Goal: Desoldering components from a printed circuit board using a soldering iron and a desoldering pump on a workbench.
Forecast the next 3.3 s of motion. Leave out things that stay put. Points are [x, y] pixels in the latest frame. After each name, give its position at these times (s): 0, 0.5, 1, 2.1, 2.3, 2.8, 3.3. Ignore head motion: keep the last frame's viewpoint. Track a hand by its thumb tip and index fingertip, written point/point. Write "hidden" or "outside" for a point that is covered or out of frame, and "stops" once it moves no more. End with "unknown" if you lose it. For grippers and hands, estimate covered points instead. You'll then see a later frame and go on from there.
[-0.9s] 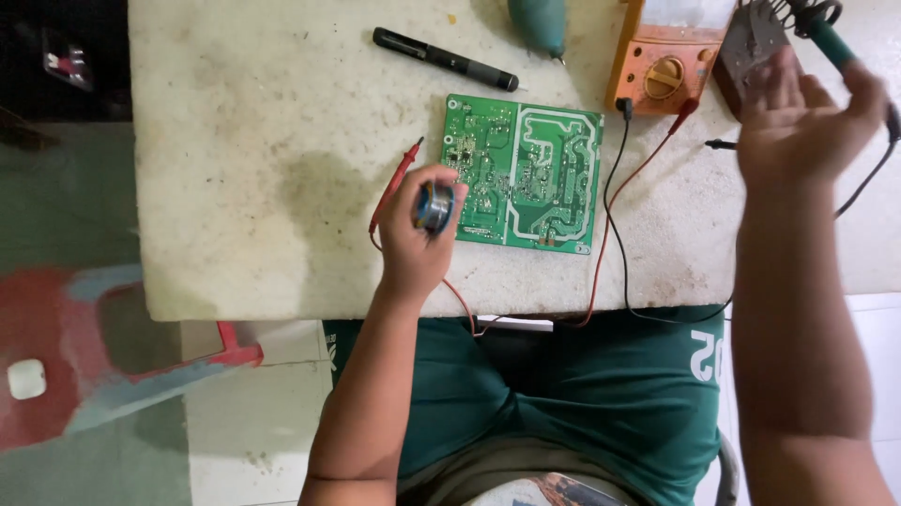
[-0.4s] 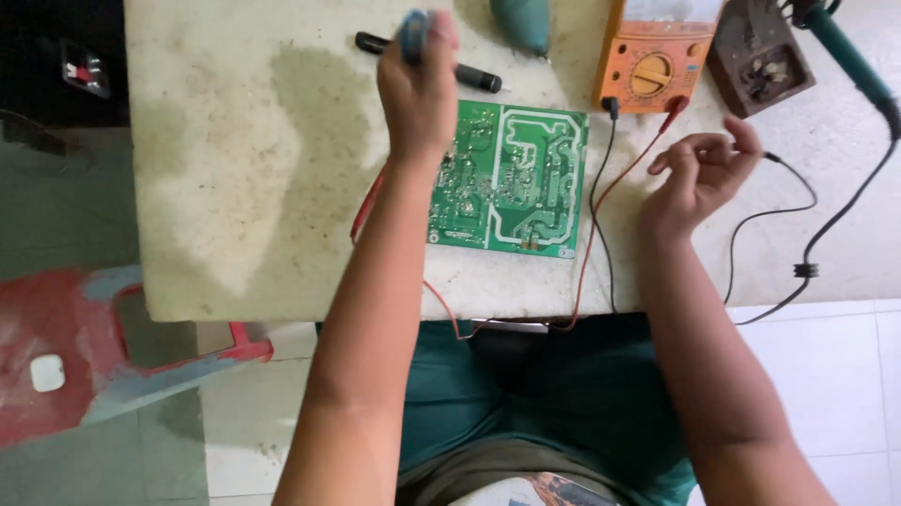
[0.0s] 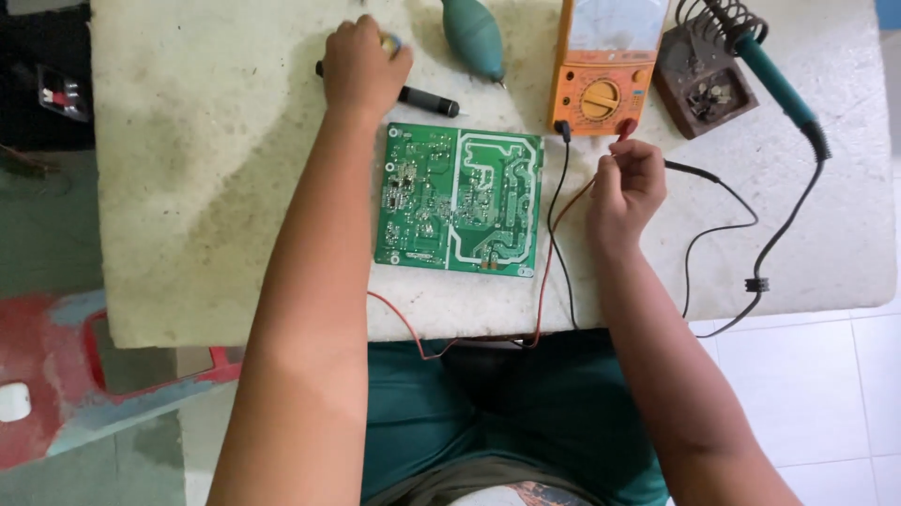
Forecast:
teal rubber blower bulb: [473, 35] [473, 35] [473, 1] [524, 146] [512, 170] [399, 221] [379, 144]
left hand: [407, 44]/[382, 39] [459, 26]/[418, 34] outside [539, 100]/[527, 134] [528, 137]/[516, 167] [398, 185]/[395, 208] [364, 99]/[368, 130]

